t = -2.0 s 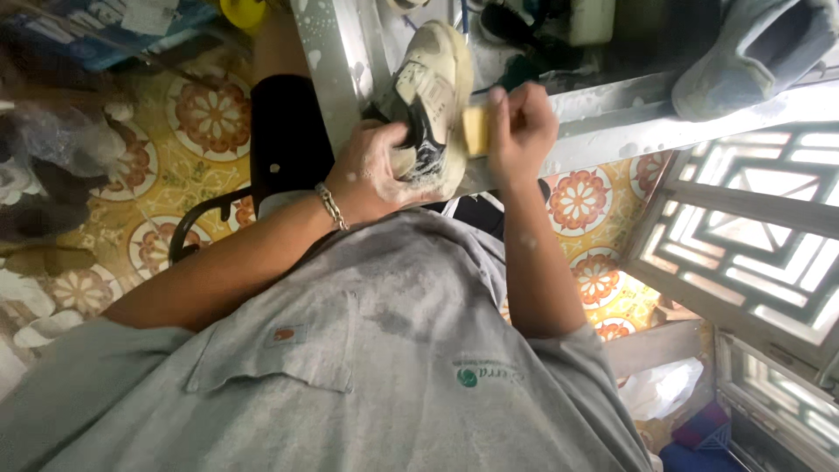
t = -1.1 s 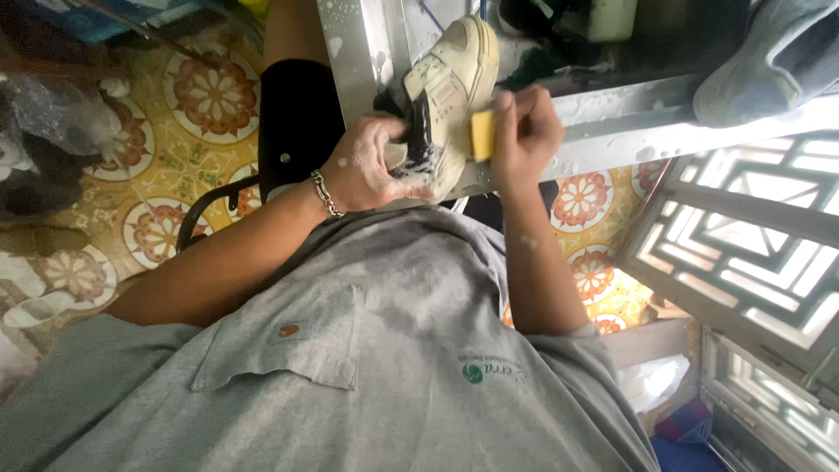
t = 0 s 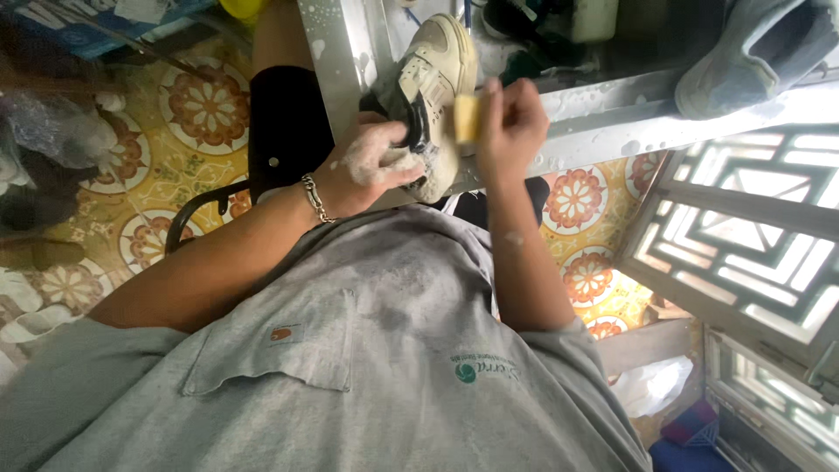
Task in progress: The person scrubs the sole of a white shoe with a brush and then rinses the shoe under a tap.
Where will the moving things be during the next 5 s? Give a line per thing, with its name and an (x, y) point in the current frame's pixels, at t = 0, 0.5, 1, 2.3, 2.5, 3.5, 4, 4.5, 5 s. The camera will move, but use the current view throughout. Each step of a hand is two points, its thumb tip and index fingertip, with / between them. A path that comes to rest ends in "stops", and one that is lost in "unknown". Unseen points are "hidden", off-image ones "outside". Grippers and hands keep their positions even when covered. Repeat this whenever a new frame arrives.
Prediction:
white sneaker with black trim: (430, 100) (420, 109) (410, 107) (410, 116) (401, 127) (409, 118) (397, 129) (423, 129) (425, 135)
yellow scrubbing brush: (467, 118) (474, 103) (432, 127) (477, 71) (424, 116) (467, 78) (422, 127) (524, 90) (451, 157)
left hand: (425, 167)/(381, 156) (425, 198)/(403, 164) (419, 193)/(404, 165) (402, 193)/(340, 165) (399, 195)/(345, 173) (402, 192)/(343, 166) (394, 196)/(338, 167) (379, 163)/(382, 135) (417, 180)/(462, 92)
right hand: (495, 82)/(504, 123) (504, 68)/(506, 105) (463, 86)/(469, 115) (491, 14)/(511, 54) (451, 77)/(451, 96) (492, 30)/(500, 60) (438, 82)/(442, 103) (542, 52)/(546, 84) (473, 112)/(486, 144)

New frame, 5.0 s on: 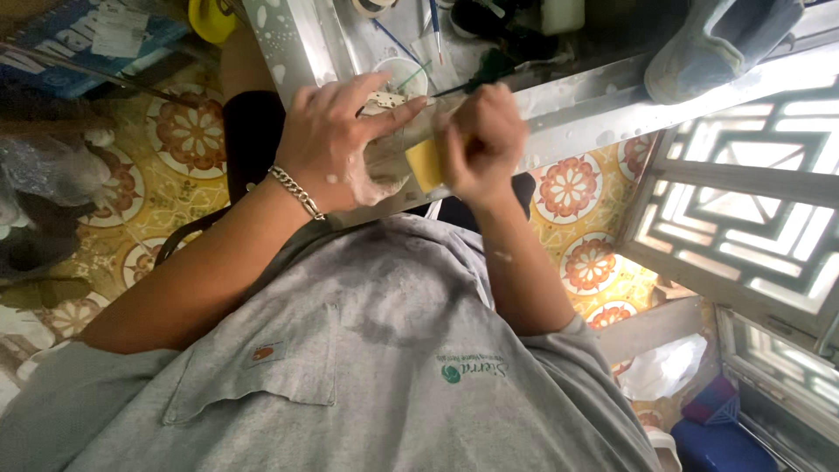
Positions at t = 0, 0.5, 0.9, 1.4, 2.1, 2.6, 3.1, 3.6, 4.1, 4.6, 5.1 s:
white sneaker with black trim: (400, 144) (417, 135) (403, 118) (344, 94) (333, 94) (337, 101) (385, 108) (404, 104) (414, 85) (410, 100) (431, 103)
yellow scrubbing brush: (426, 164) (493, 101) (527, 59) hidden hidden hidden (508, 8) (439, 73) (391, 122) (417, 83) (479, 57)
left hand: (398, 189)/(430, 98) (403, 157)/(429, 99) (365, 113)/(424, 99) (315, 157)/(344, 149) (327, 131)/(329, 131) (366, 92)/(334, 152) (322, 47)/(372, 71) (361, 27)/(391, 39) (369, 13)/(405, 59) outside/(446, 13) outside/(476, 32)
right hand: (442, 117)/(459, 147) (516, 60)/(527, 100) (577, 30)/(553, 61) (394, 84)/(422, 52) (393, 81)/(397, 51) (401, 84)/(385, 58) (499, 31)/outside (454, 102)/(437, 105) (404, 138)/(388, 127) (424, 107)/(423, 133) (473, 73)/(478, 56)

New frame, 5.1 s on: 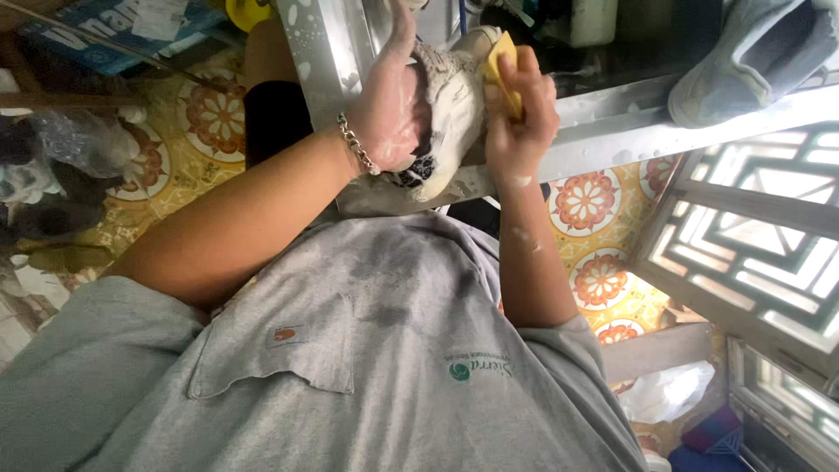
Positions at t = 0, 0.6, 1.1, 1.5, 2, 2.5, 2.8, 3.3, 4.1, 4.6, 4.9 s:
white sneaker with black trim: (448, 111) (438, 108) (431, 109) (436, 111) (443, 105) (464, 124) (461, 118) (473, 130) (477, 134) stops
yellow scrubbing brush: (502, 68) (487, 92) (459, 104) (464, 102) (506, 95) (555, 114) (508, 109) (548, 107) (554, 85) (541, 68) (539, 75)
left hand: (397, 5)/(500, 45) outside (405, 8)/outside (417, 4)/outside (427, 29)/(410, 101) (469, 115)/(477, 97) (461, 144)/(462, 144) (468, 98)/(475, 88) (468, 97)/(475, 88) (470, 94)/(478, 89) (470, 115)/(478, 115)
right hand: (494, 84)/(501, 67) (476, 99)/(480, 95) (478, 139)/(449, 136) (481, 150)/(457, 135) (502, 113)/(494, 128) (548, 123)/(568, 103) (504, 133)/(503, 120) (540, 120)/(545, 113) (543, 96)/(550, 88) (546, 89)/(536, 79) (526, 95)/(526, 91)

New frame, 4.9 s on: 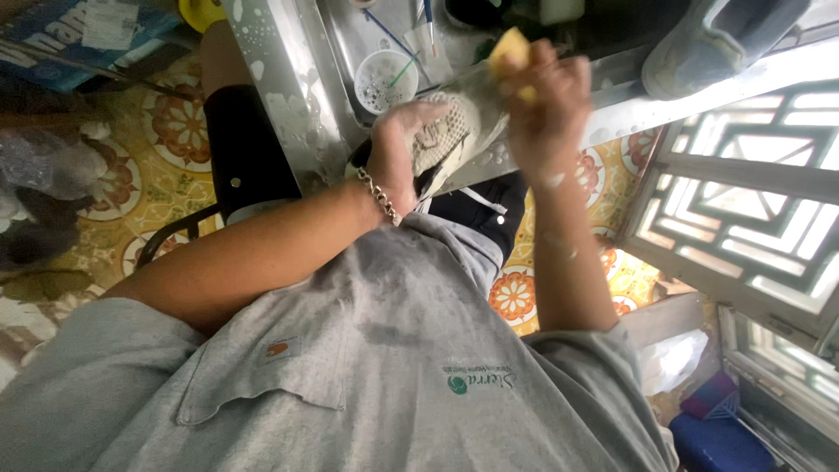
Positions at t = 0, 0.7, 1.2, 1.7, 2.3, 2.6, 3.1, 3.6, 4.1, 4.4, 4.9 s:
white sneaker with black trim: (450, 128) (437, 118) (426, 122) (430, 125) (438, 125) (442, 124) (435, 120) (428, 122) (436, 121) stops
yellow scrubbing brush: (511, 59) (485, 92) (468, 103) (502, 98) (480, 134) (549, 111) (490, 126) (459, 129) (489, 121) (476, 126) (480, 124)
left hand: (443, 106)/(452, 105) (455, 186)/(462, 194) (441, 205)/(452, 213) (446, 200)/(454, 210) (461, 199)/(457, 200) (450, 197)/(452, 208) (451, 200)/(441, 203) (447, 202)/(440, 205) (461, 203)/(450, 201) (478, 190)/(476, 164) (463, 199)/(463, 190)
right hand: (499, 81)/(499, 77) (483, 116)/(478, 133) (458, 127)/(461, 145) (492, 121)/(500, 142) (477, 151)/(475, 150) (524, 127)/(522, 138) (480, 142)/(493, 169) (462, 151)/(449, 152) (486, 136)/(476, 154) (465, 146)/(461, 147) (468, 145)/(465, 139)

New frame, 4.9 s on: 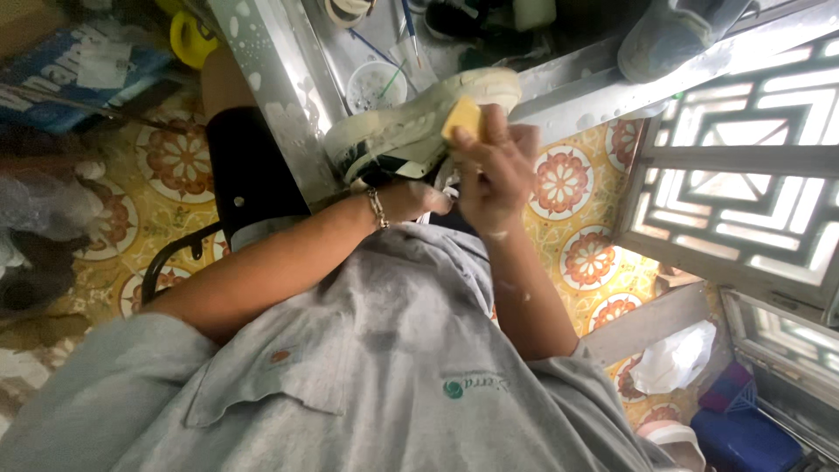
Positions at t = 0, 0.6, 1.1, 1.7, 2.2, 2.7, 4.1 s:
white sneaker with black trim: (417, 128) (425, 130) (418, 130) (412, 112) (417, 105) (416, 113) (460, 40)
yellow scrubbing brush: (463, 121) (526, 102) (506, 83) (451, 92) (453, 87) (451, 96) hidden
left hand: (455, 205)/(454, 197) (447, 210)/(447, 215) (425, 191)/(425, 195) (408, 139)/(401, 145) (409, 123)/(399, 125) (393, 142)/(411, 120) (414, 56)/(447, 29)
right hand: (454, 142)/(450, 137) (514, 116)/(506, 122) (494, 104)/(493, 98) (443, 109)/(442, 126) (446, 108)/(452, 102) (449, 112)/(449, 113) (517, 16)/outside

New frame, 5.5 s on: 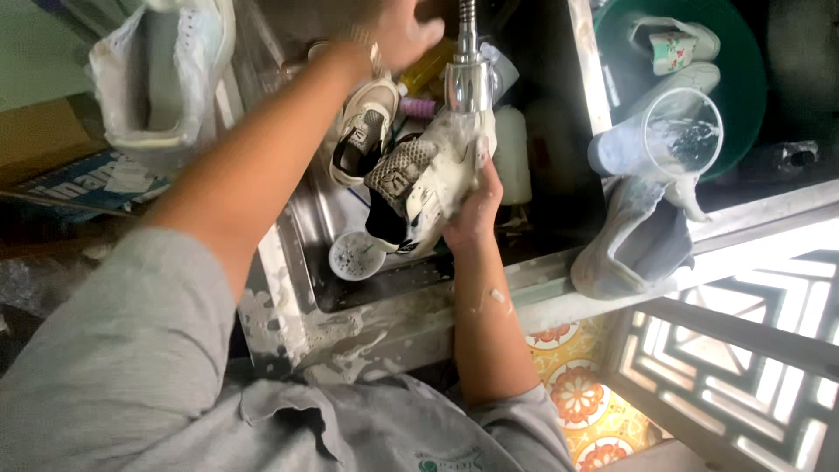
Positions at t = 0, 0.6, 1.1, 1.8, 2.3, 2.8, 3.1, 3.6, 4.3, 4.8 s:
white sneaker with black trim: (426, 181) (424, 157) (404, 143) (416, 188) (448, 168) (463, 148) (476, 142) (477, 144) (463, 145) (442, 167)
left hand: (433, 41)/(443, 6) (364, 165)/(358, 142) (498, 297)/(513, 264) (490, 120)/(497, 128) (390, 218)/(383, 216) (451, 191)/(431, 175) (460, 162)/(452, 159) (451, 145)/(438, 161) (435, 215)/(406, 210) (416, 207)/(412, 212)
right hand: (485, 139)/(445, 124) (478, 126)/(452, 104) (455, 93)/(440, 95) (473, 132)/(450, 134) (517, 156)/(480, 120) (487, 148)/(475, 121) (492, 144)/(506, 116) (497, 142)/(520, 114) (514, 147)/(491, 112) (532, 150)/(500, 122)

